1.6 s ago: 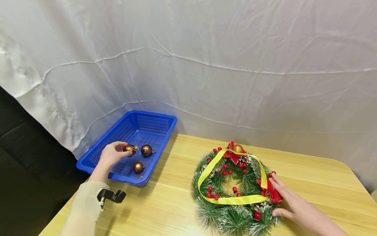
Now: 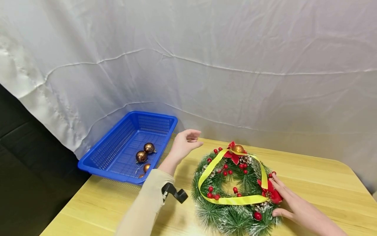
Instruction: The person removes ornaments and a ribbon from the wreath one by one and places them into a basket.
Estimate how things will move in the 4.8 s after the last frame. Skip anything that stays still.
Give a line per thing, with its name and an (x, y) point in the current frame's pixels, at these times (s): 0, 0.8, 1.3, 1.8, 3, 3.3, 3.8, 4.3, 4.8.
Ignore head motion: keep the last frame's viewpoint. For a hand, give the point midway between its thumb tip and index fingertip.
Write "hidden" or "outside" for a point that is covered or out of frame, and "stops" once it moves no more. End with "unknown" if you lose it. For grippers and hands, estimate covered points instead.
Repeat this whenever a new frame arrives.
matte gold ball ornament: (238, 150) (238, 150) (239, 149) (238, 150) (228, 133) (217, 134) (192, 140) (163, 145) (141, 145)
left hand: (203, 138) (238, 143) (242, 146) (243, 149) (230, 131) (219, 132) (193, 138) (165, 143) (142, 143)

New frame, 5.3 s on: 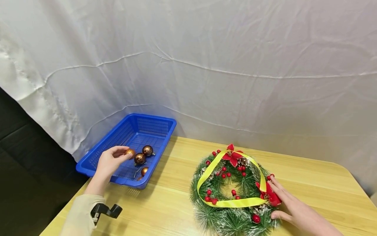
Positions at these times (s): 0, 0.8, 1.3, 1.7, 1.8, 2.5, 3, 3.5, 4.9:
matte gold ball ornament: (130, 153) (122, 176) stops
yellow ribbon: (205, 176) (205, 176) (205, 176) (205, 176) (205, 176) (205, 176) (208, 173) (210, 167) (191, 168)
left hand: (132, 150) (130, 153) (158, 152) (194, 159) (198, 161) (211, 171) (213, 173) (213, 167) (172, 141)

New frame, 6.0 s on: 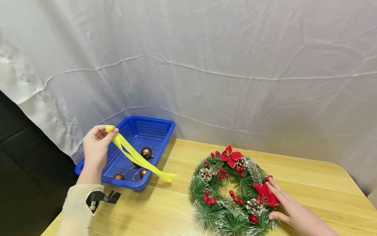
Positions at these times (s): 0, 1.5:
left hand: (116, 129) (143, 150)

